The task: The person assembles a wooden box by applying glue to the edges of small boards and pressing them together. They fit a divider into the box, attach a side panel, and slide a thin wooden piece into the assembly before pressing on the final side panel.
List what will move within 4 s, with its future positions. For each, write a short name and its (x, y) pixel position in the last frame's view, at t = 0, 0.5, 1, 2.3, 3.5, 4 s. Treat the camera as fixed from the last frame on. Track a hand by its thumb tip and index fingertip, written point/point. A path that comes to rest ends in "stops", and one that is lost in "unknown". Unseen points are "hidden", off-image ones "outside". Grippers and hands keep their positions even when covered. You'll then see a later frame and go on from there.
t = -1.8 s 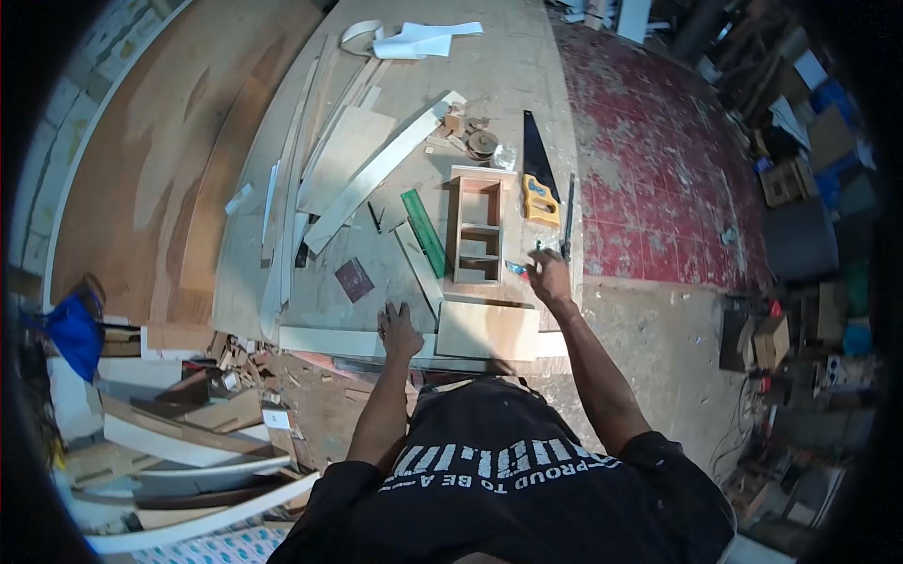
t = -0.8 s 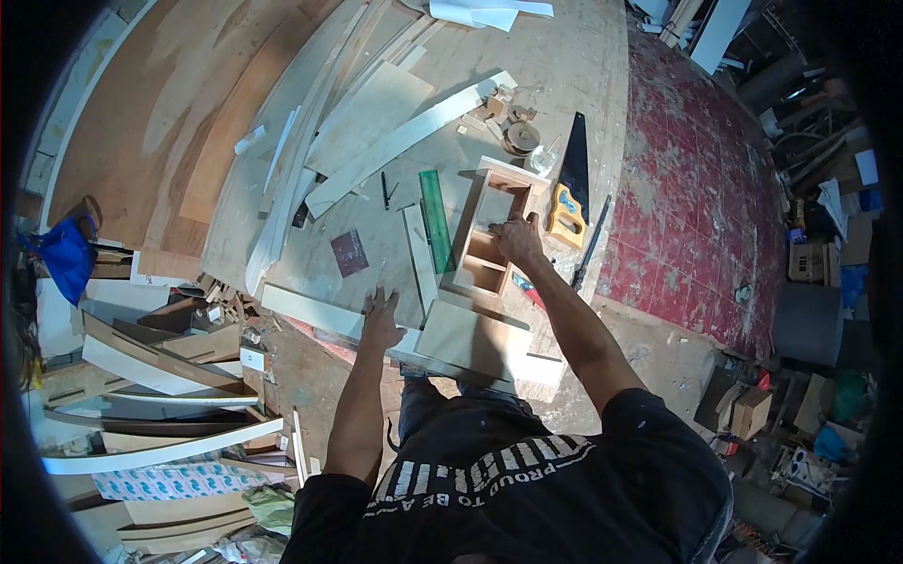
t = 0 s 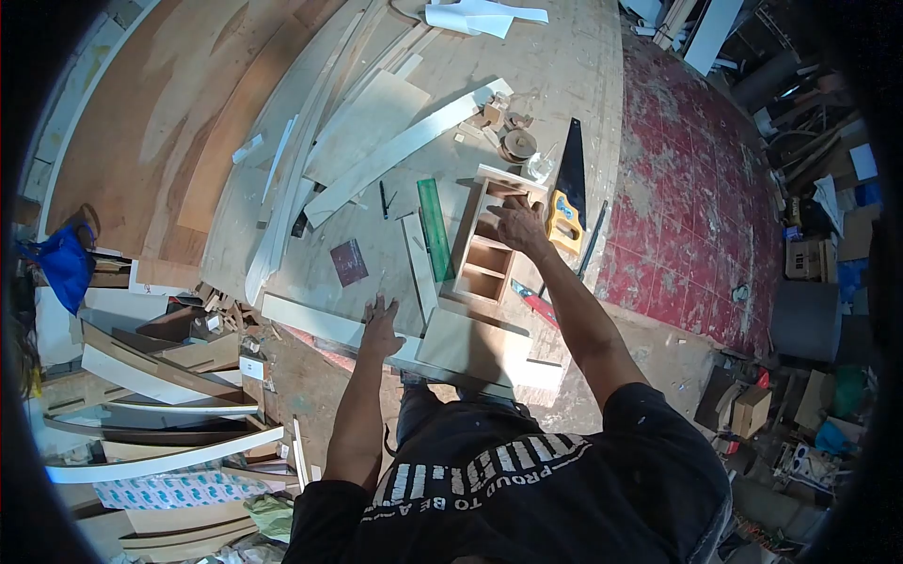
small pale plywood divider: (491, 243) (491, 243) (491, 243) (486, 233) (483, 248) (478, 260)
right hand: (502, 227)/(492, 208) (508, 223)/(495, 211) (564, 246)/(565, 245) (501, 240)/(496, 235) (496, 249)/(491, 244) (489, 260)/(485, 259)

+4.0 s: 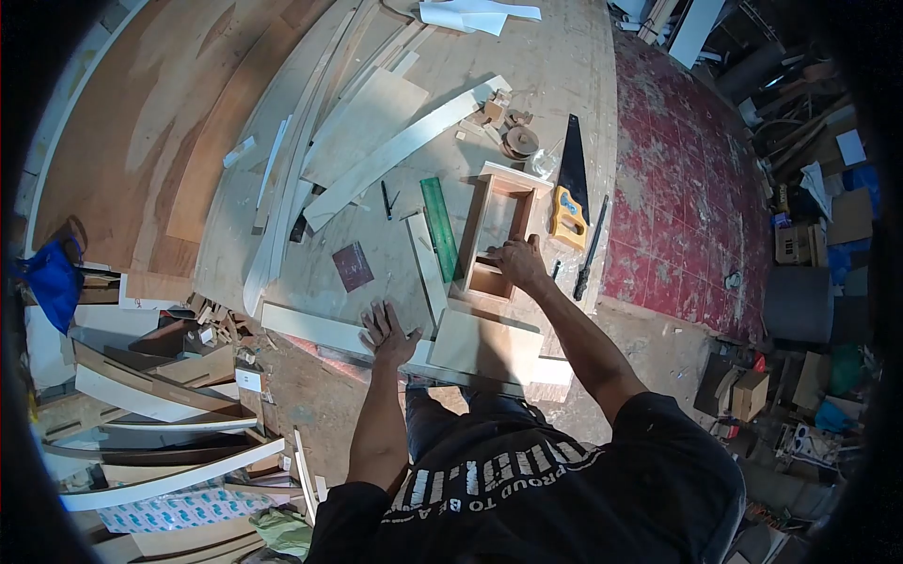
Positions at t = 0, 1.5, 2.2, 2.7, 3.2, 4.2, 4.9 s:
small pale plywood divider: (488, 258) (494, 250) (491, 254) (528, 259) (561, 277) stops
right hand: (500, 257)/(495, 257) (506, 250)/(508, 251) (497, 274)/(499, 270) (538, 267)/(539, 263) (505, 254)/(502, 242) (500, 269)/(492, 263) (509, 272)/(511, 252)

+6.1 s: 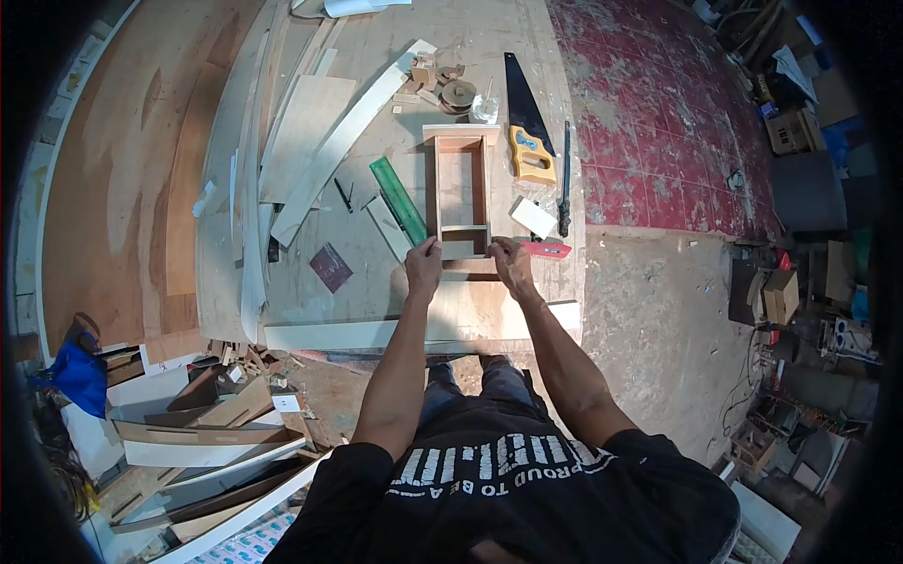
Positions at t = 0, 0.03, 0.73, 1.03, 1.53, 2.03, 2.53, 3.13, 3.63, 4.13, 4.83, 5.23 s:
small pale plywood divider: (533, 217) (533, 217) (533, 217) (533, 217) (533, 217) (508, 218) (489, 172) (461, 156) (460, 166) (453, 183) (456, 153) (453, 152)
left hand: (438, 242)/(434, 238) (438, 243)/(435, 238) (441, 258)/(440, 253) (437, 260)/(435, 255) (362, 354)/(359, 353) (384, 439)/(380, 440) (379, 428)/(376, 430) (404, 450)/(400, 451) (392, 438)/(387, 437) (400, 450)/(396, 450) (395, 445)/(389, 444) (400, 451)/(395, 451)
right hand: (494, 245)/(495, 240) (495, 245)/(496, 241) (493, 256)/(494, 250) (499, 252)/(499, 251) (515, 234)/(518, 226) (517, 208)/(523, 194) (502, 175)/(503, 171) (467, 174)/(467, 172) (464, 176)/(465, 173) (462, 187)/(462, 183) (465, 161)/(462, 159) (467, 152)/(462, 149)

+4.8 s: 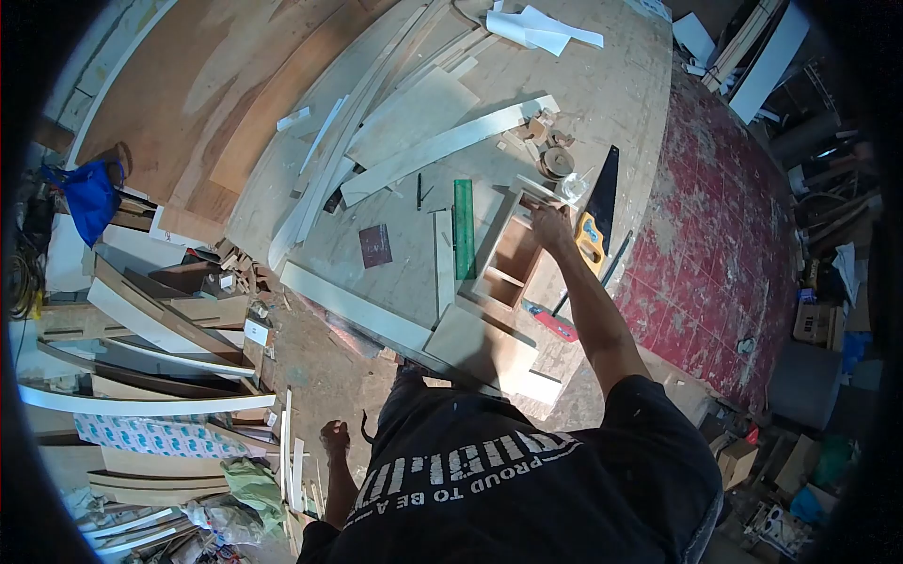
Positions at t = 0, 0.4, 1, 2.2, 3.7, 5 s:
small pale plywood divider: (533, 213) (531, 210) (516, 243) (517, 247) (561, 289) (561, 286)
left hand: (343, 422)/(338, 419) (346, 430)/(340, 427) (347, 423)/(341, 420) (345, 416)/(339, 413) (473, 278)/(468, 274) (469, 296)/(464, 289)
right hand: (536, 223)/(534, 220) (541, 216)/(538, 211) (525, 246)/(525, 246) (524, 257)/(525, 249) (568, 300)/(571, 298) (509, 312)/(518, 311)

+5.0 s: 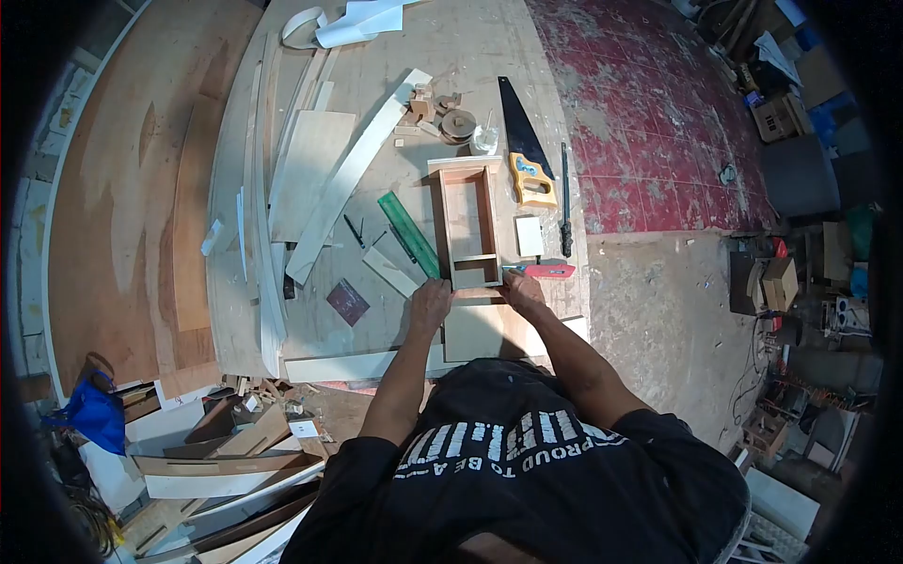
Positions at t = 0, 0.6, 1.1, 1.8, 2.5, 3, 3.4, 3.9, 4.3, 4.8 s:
left hand: (453, 295)/(444, 293) (451, 287)/(448, 284) (452, 288)/(447, 287) (463, 299)/(442, 271) (433, 202)/(425, 199) (443, 189)/(438, 182) (434, 207)/(430, 205) (451, 256)/(446, 254) (452, 255)/(444, 251) (463, 288)/(444, 268)
right hand: (497, 286)/(504, 280) (502, 283)/(501, 282) (500, 281)/(501, 286) (510, 257)/(515, 239) (492, 183)/(495, 178) (488, 181)/(487, 176) (502, 206)/(503, 205) (499, 253)/(498, 260) (502, 255)/(501, 258) (480, 262)/(475, 257)

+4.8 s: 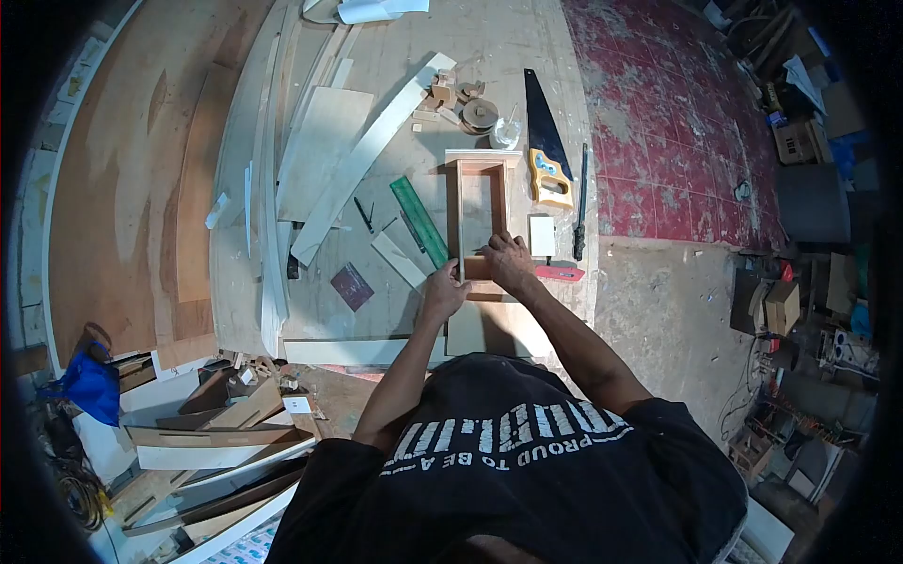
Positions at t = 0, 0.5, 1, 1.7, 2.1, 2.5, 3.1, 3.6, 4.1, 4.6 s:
small pale plywood divider: (478, 264) (527, 226) hidden hidden (528, 217) stops
left hand: (471, 284)/(453, 261) (467, 274)/(453, 256) (457, 178)/(451, 173) (461, 175)/(458, 164) (445, 176)/(440, 172) (488, 173)/(492, 173) (478, 166)/(485, 167) (466, 173)/(452, 164) (474, 160)/(480, 158) (474, 161)/(475, 160)
right hand: (491, 259)/(486, 253) (533, 227)/(536, 223) (509, 172)/(505, 176) (506, 168)/(503, 178) (527, 155)/(530, 138) (491, 153)/(485, 142) (490, 158)/(488, 157) (495, 156)/(487, 149) (508, 215)/(521, 206) (498, 225)/(512, 222)

